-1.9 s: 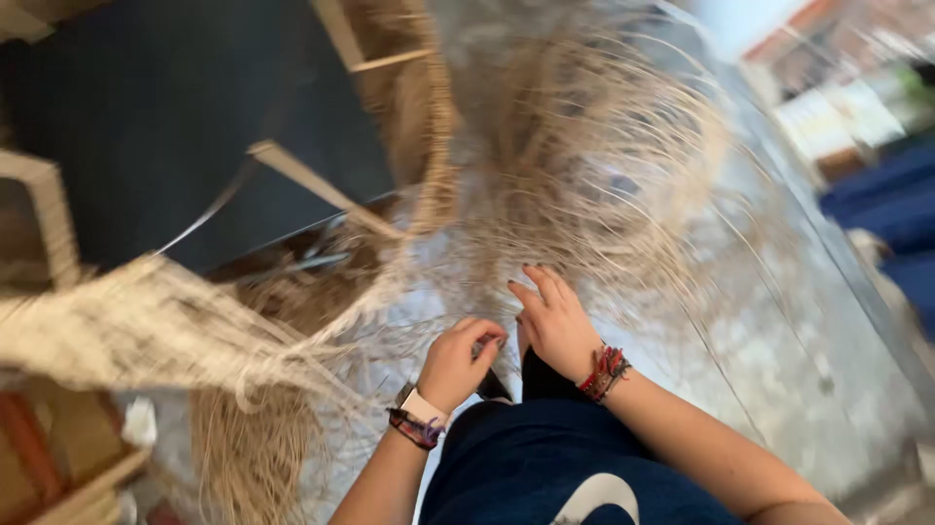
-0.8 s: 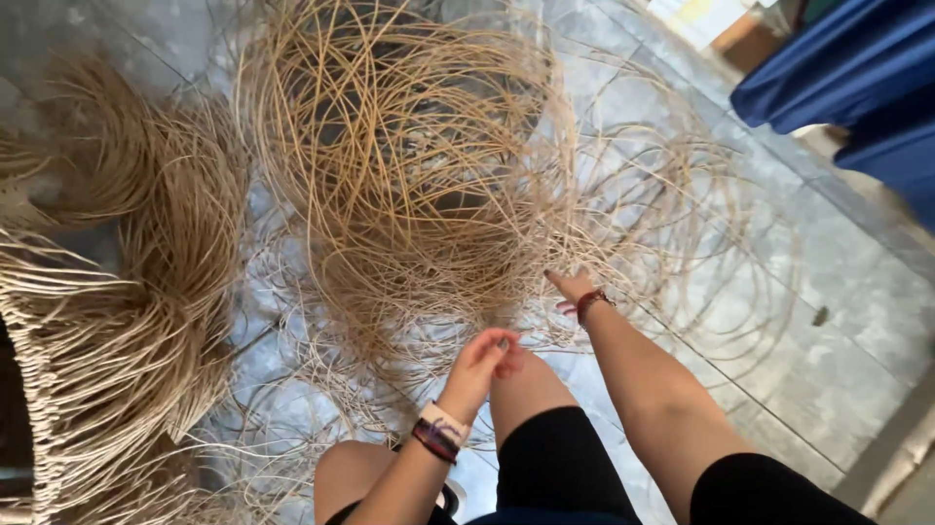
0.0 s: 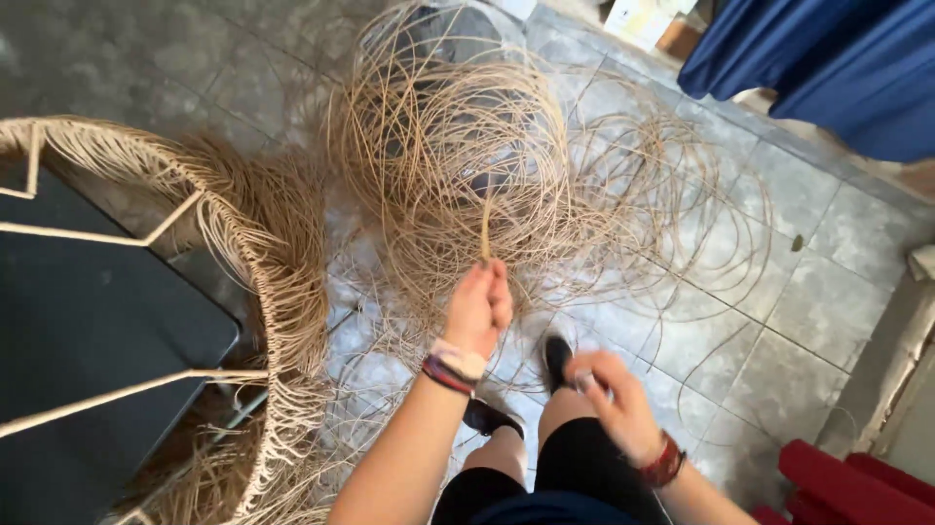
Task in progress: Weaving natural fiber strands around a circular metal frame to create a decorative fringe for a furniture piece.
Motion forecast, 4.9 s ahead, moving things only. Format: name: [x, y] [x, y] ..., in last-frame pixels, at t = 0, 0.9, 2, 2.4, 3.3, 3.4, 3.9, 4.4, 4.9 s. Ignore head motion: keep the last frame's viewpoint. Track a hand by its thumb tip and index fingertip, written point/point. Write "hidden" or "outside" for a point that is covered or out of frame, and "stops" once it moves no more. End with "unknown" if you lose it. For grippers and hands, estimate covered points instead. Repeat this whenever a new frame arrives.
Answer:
long tan fiber strand: [485, 241] [668, 297] [688, 304] [651, 284] [692, 317] [704, 307] [686, 299] [661, 283] [613, 258]
left hand: [485, 261]/[506, 273] [659, 319]/[665, 337] [677, 288]/[688, 302] [669, 290]/[672, 301] [716, 332]/[719, 356] [719, 363]/[724, 385] [701, 351]/[716, 364] [668, 300]/[684, 315] [586, 260]/[597, 240]
right hand: [585, 379]/[567, 379] [694, 220]/[642, 237] [722, 309]/[680, 314] [708, 268]/[713, 291] [686, 324]/[655, 327] [722, 220]/[652, 223] [713, 254]/[640, 260] [718, 257]/[658, 296] [649, 289]/[646, 306]

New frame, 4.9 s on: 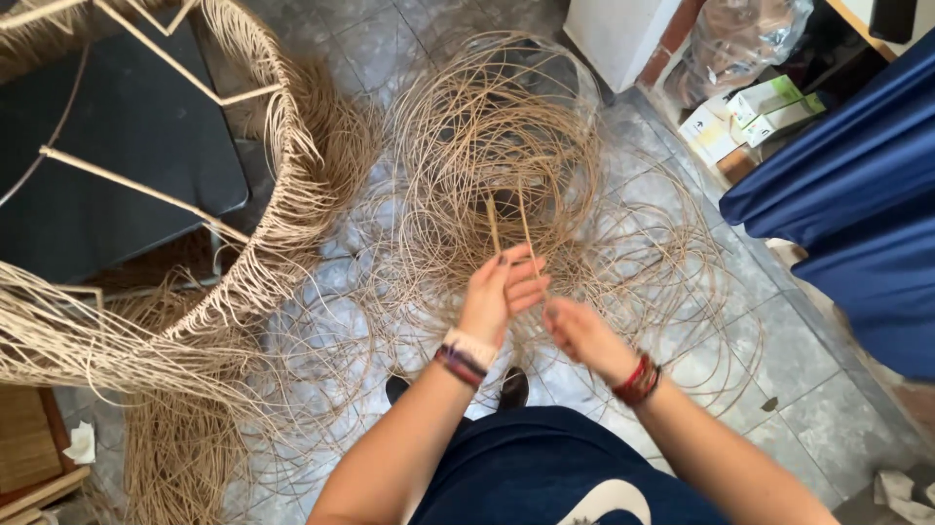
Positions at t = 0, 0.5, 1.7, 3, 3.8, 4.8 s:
long tan fiber strand: [535, 270] [524, 315] [502, 276] [455, 310] [234, 341] [91, 298]
left hand: [507, 255]/[528, 248] [472, 219]/[494, 219] [416, 218]/[432, 216] [422, 362]/[391, 313] [191, 407]/[204, 401] [77, 334]/[79, 316]
right hand: [554, 313]/[545, 326] [571, 358]/[586, 374] [547, 293]/[529, 294] [514, 285]/[517, 283] [264, 299]/[281, 299] [111, 261]/[105, 275]

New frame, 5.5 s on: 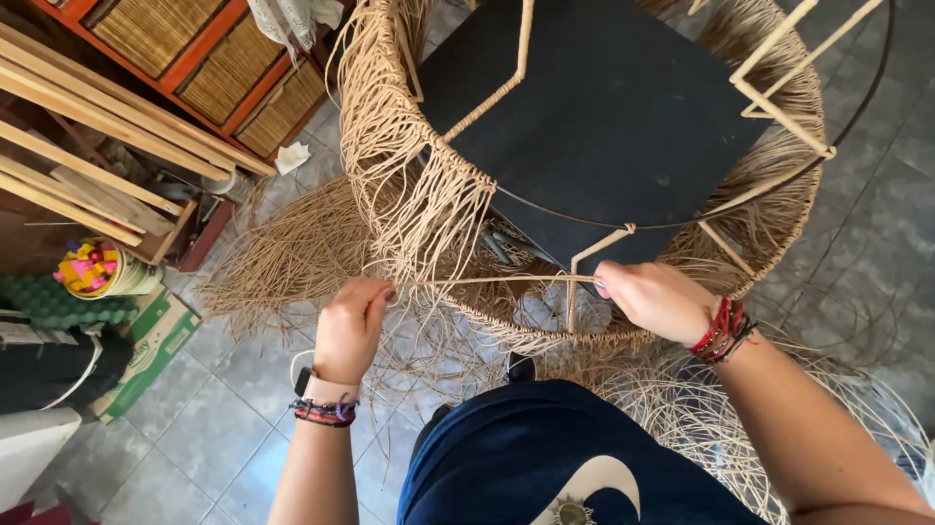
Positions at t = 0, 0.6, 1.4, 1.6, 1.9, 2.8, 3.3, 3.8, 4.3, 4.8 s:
long tan fiber strand: [497, 280] [528, 193] [582, 236] [578, 244] [548, 247] [540, 257] stops
left hand: [388, 293]/[394, 293] [531, 257]/[535, 209] [570, 228]/[569, 224] [566, 221]/[565, 207] [544, 309]/[542, 319] [550, 306]/[568, 300] [551, 346]/[542, 341] [563, 338]/[565, 344] [539, 361]/[535, 372] [539, 298]/[558, 302]
right hand: [611, 287]/[599, 287] [563, 206]/[566, 203] [588, 260]/[591, 244] [589, 261]/[579, 257] [565, 269]/[563, 269] [552, 259]/[547, 258] [552, 259]/[548, 259] [557, 260]/[555, 259] [551, 259]/[548, 257] [551, 265]/[547, 263]

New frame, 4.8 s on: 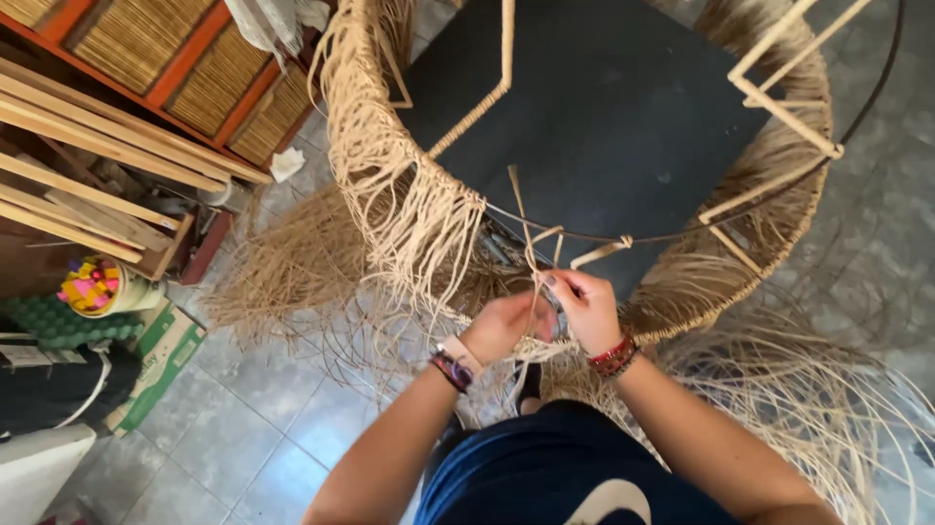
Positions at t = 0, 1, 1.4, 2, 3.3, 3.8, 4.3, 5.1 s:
long tan fiber strand: [533, 268] [546, 262] [559, 240] [561, 240] [547, 261] [545, 249] [453, 278] hidden
left hand: [537, 315]/[556, 318] [551, 282]/[539, 280] [559, 195]/[555, 200] [563, 165]/[545, 172] [493, 210]/[520, 219] [510, 262]/[517, 298] [443, 341]/[457, 342] [562, 472]/[566, 474]
right hand: [548, 279]/[544, 277] [552, 285]/[541, 293] [568, 288]/[549, 286] [572, 294]/[554, 305] [533, 328]/[534, 343] [562, 242]/[559, 235] [495, 216]/[501, 214] [594, 477]/[615, 452]

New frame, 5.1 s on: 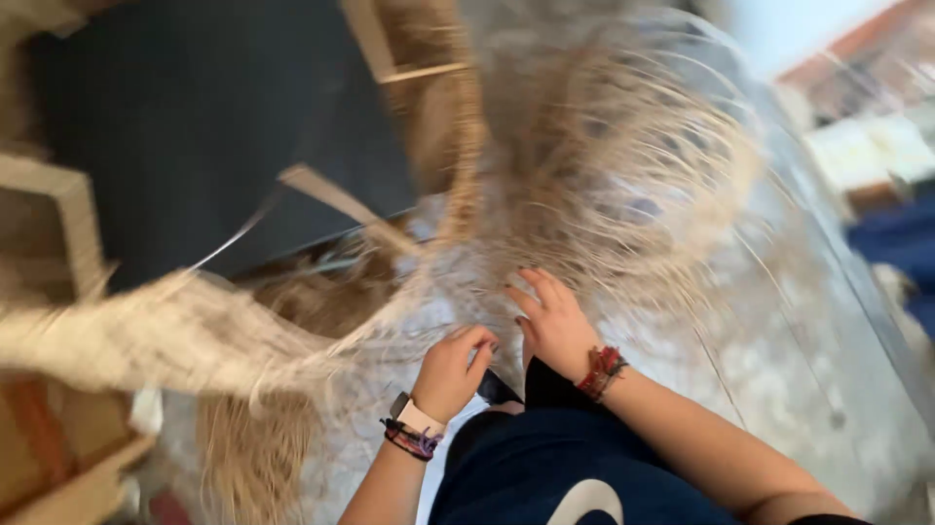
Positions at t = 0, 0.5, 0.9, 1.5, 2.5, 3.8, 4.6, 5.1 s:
long tan fiber strand: hidden hidden hidden [739, 220] [812, 398] [933, 407] outside outside
left hand: [492, 347]/[497, 343] [682, 266]/[692, 259] [683, 229]/[691, 224] [717, 208]/[750, 221] [806, 339]/[827, 336] [861, 430]/[861, 436] outside [934, 408]/outside
right hand: [520, 319]/[508, 290] [680, 274]/[677, 254] [638, 212]/[638, 206] [745, 218]/[749, 232] [819, 414]/[810, 416] outside/[930, 415] outside outside

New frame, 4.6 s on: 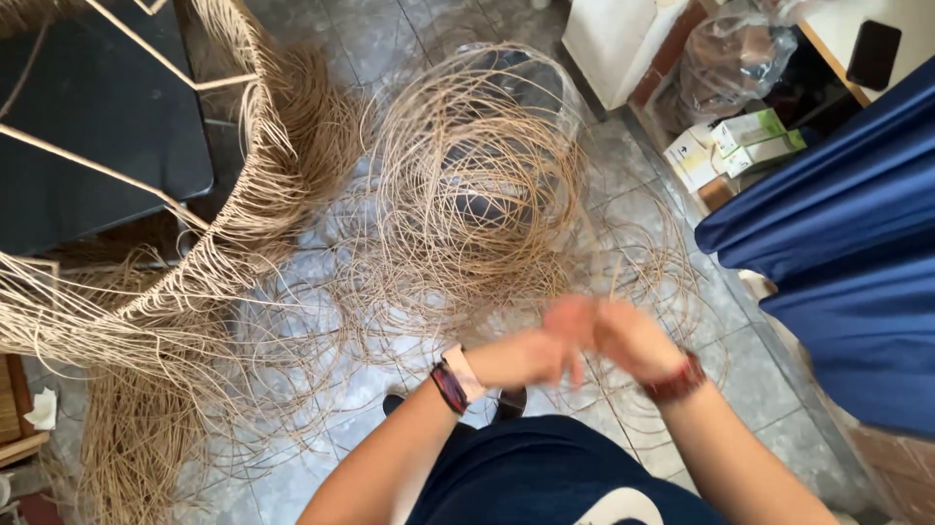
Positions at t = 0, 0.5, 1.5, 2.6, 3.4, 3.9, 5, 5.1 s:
long tan fiber strand: [581, 335] [561, 315] [565, 278] [516, 298] [450, 344] [289, 350] [103, 285] [76, 266]
left hand: [566, 353]/[565, 375] [529, 309]/[542, 333] [542, 320]/[560, 302] [394, 266]/[390, 252] [423, 373]/[400, 311] [253, 400]/[224, 340] [114, 310]/[106, 304] [67, 336]/[71, 355]
right hand: [594, 315]/[570, 322] [587, 310]/[555, 318] [574, 291]/[561, 312] [632, 331]/[630, 347] [494, 339]/[496, 337] [340, 329]/[352, 328] [95, 274]/[111, 279] [94, 206]/[114, 216]

